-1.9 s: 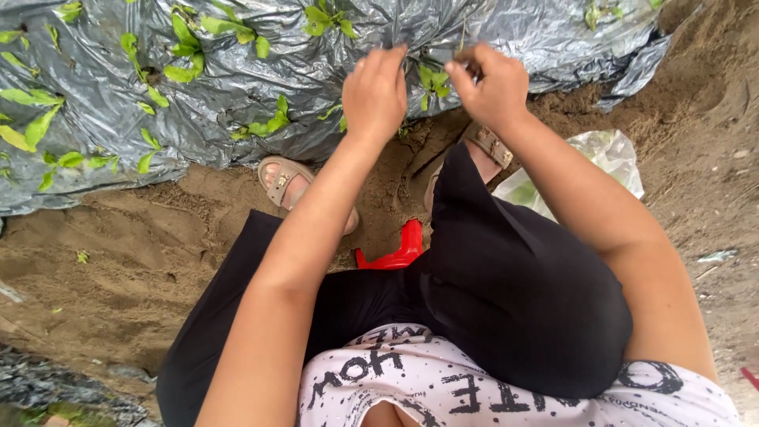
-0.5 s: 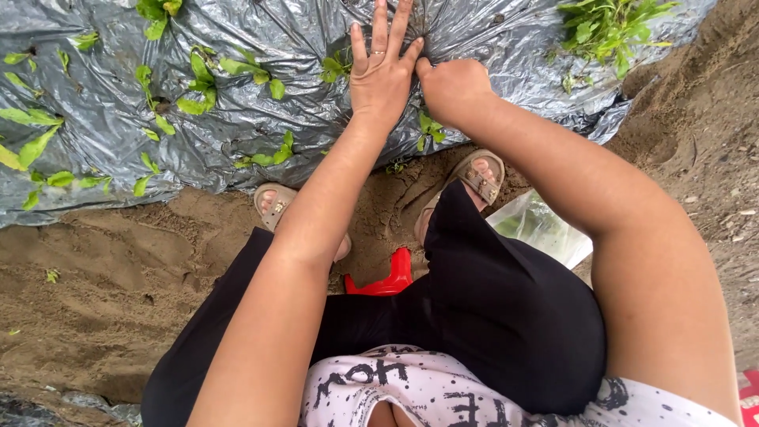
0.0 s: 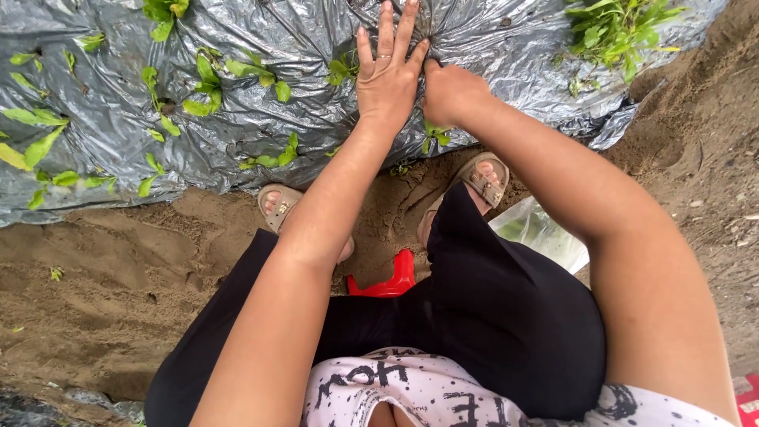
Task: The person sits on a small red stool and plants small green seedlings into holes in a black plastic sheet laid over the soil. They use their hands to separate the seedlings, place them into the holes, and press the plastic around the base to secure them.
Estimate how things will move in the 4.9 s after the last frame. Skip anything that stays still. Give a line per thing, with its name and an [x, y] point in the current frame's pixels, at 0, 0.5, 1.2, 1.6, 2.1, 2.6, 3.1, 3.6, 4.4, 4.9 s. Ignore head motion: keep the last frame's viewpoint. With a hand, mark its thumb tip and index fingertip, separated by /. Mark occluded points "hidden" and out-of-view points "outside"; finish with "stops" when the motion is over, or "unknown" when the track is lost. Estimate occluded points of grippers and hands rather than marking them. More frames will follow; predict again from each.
small green seedling: hidden hidden hidden hidden hidden hidden [447, 76] [431, 73] [428, 68] [421, 62]
left hand: [418, 56]/[427, 35] [409, 57]/[424, 36] [415, 57]/[423, 33] [412, 58]/[424, 34] [404, 62]/[424, 35] [400, 92]/[430, 69] [409, 106]/[434, 83] [405, 110]/[423, 83] [402, 111]/[422, 74] [398, 119]/[422, 84]
right hand: [433, 112]/[429, 66] [449, 120]/[427, 69] [444, 112]/[430, 60] [436, 125]/[432, 63] [448, 94]/[441, 58] [514, 5]/outside [448, 77]/[444, 68] [439, 76]/[450, 66] [429, 88]/[436, 50] [429, 70]/[435, 58]

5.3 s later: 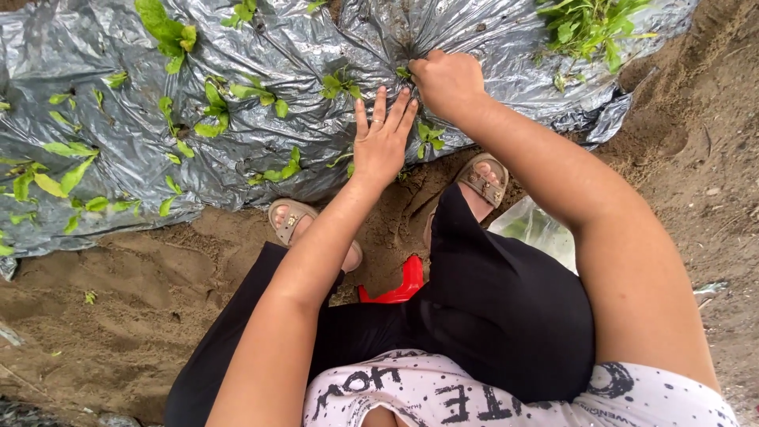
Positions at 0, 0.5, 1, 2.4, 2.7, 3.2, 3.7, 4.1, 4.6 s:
small green seedling: [403, 74] [419, 79] stops
left hand: [392, 136]/[415, 100] [384, 112]/[417, 63] [371, 64]/[392, 14] outside outside outside outside stops
right hand: [418, 75]/[421, 76] [447, 6]/outside outside outside [411, 3]/[421, 8] [382, 17]/[411, 1] [373, 31]/[402, 15] [376, 29]/[397, 16] [396, 27]/outside

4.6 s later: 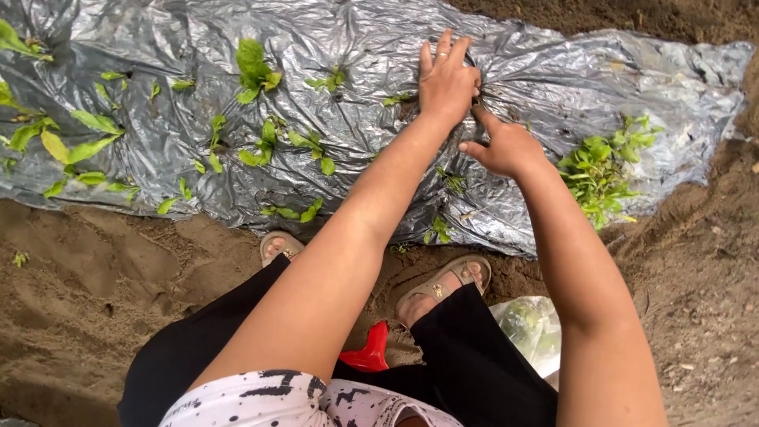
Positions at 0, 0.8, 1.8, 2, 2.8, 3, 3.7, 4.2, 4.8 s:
small green seedling: hidden hidden [641, 130] [653, 128] [704, 133] [668, 111] [572, 169] [524, 153] [542, 129]
left hand: [475, 95]/[475, 96] [466, 96]/[469, 90] [428, 182]/[427, 169] [427, 186]/[426, 173] [430, 186]/[430, 172] [437, 187]/[437, 165] [517, 171]/[519, 148] [486, 163]/[487, 157] [462, 177]/[461, 155]
right hand: [460, 145]/[475, 106] [631, 197]/[647, 187] [627, 136]/[628, 139] [638, 134]/[637, 138] [720, 118]/[717, 114] [673, 113]/[666, 99] [544, 165]/[548, 124] [512, 180]/[513, 136] [516, 131]/[518, 129]

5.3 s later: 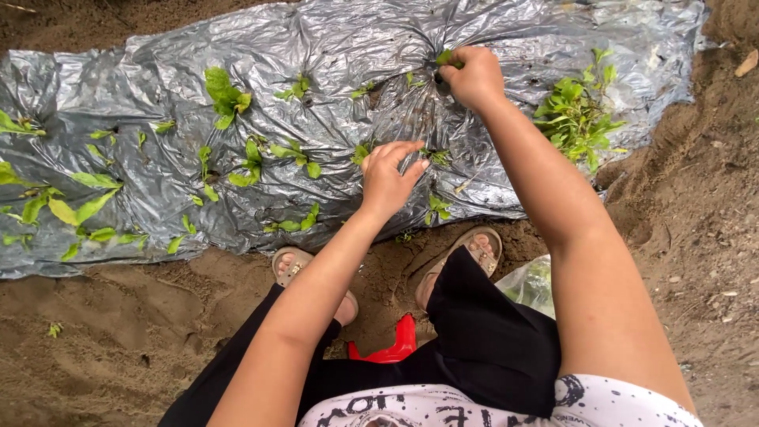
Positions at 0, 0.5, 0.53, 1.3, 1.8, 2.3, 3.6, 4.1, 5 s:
small green seedling: [445, 59] [436, 70] [433, 70] [428, 73] [433, 78] [442, 81] stops
bunch of green seedlings: [578, 115] [578, 115] [578, 115] [578, 115] [578, 115] [578, 115] [635, 163] [628, 165] [642, 177]
left hand: [426, 162]/[422, 145] [423, 155]/[420, 139] [424, 156]/[420, 139] [423, 166]/[419, 149] [421, 171]/[418, 155] [421, 178]/[418, 161] [429, 217]/[425, 200] stops
right hand: [442, 68]/[442, 65] [454, 82]/[444, 70] [457, 82]/[445, 72] [451, 88]/[433, 74] [448, 84]/[439, 70] [574, 91]/[577, 61] [641, 147]/[643, 135] [648, 182]/[669, 178] [629, 181]/[628, 167]

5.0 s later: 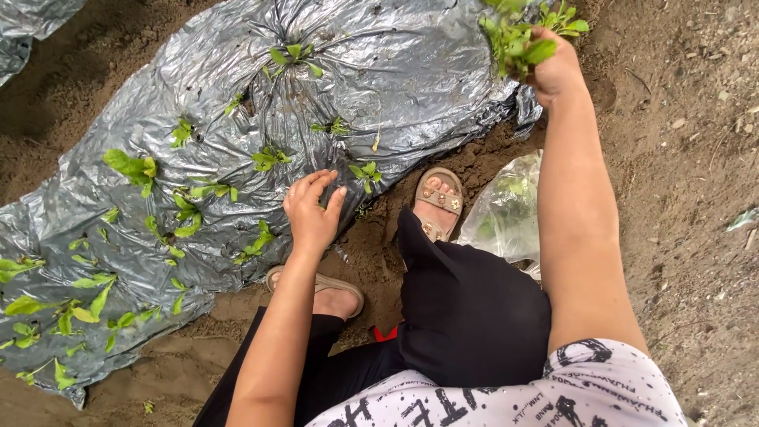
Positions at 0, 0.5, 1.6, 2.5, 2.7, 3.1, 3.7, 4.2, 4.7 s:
small clump of green seedlings: hidden hidden [529, 34] [369, 154] [380, 154] [411, 138] [523, 34] hidden hidden
small green seedling: hidden hidden hidden hidden hidden [369, 168] [370, 159] [371, 152] [348, 189]
left hand: [343, 189]/[335, 175] [345, 190]/[338, 175] [348, 190]/[340, 177] [352, 143]/[354, 138] [358, 153]/[357, 145] [354, 157]/[353, 145] [431, 160]/[409, 114] [387, 159]/[373, 144] [343, 182]/[343, 180]
right hand: [526, 48]/[518, 35] [527, 62]/[528, 23] [530, 31]/[526, 20] [374, 131]/[363, 125] [368, 134]/[360, 127] [391, 123]/[379, 104] [519, 22]/outside [382, 127]/[374, 113] [451, 66]/[479, 39]

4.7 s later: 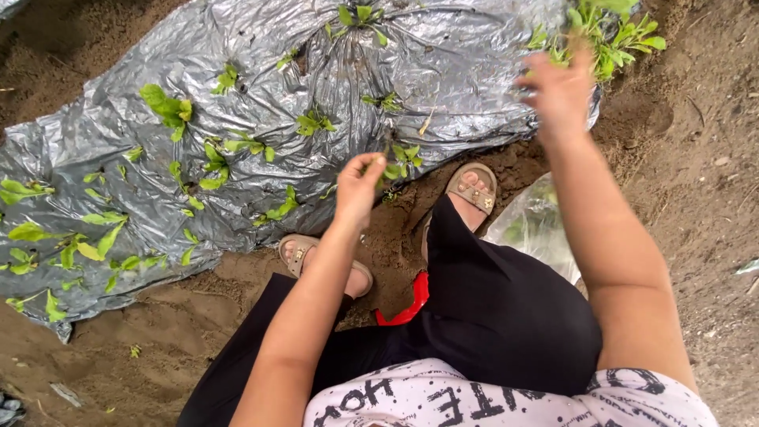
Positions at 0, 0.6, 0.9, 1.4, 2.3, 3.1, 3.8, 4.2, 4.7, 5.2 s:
small green seedling: [389, 170] [363, 174] [366, 179] [387, 183] [429, 126] [428, 137] [390, 148] [407, 97] [461, 84] hidden
left hand: [385, 162]/[385, 160] [357, 161]/[357, 163] [365, 166]/[358, 153] [380, 177]/[381, 160] [437, 139]/[439, 129] [436, 151]/[437, 137] [402, 161]/[401, 146] [417, 114]/[419, 100] [463, 87]/[463, 91] [488, 75]/[492, 64]
right hand: [529, 62]/[563, 38] [484, 81]/[488, 84] [521, 111]/[531, 89] [498, 119]/[491, 100] [489, 138]/[488, 120] [479, 151]/[481, 124] [479, 150]/[482, 122] [481, 148]/[481, 121] [470, 145]/[468, 125] [472, 139]/[475, 126]

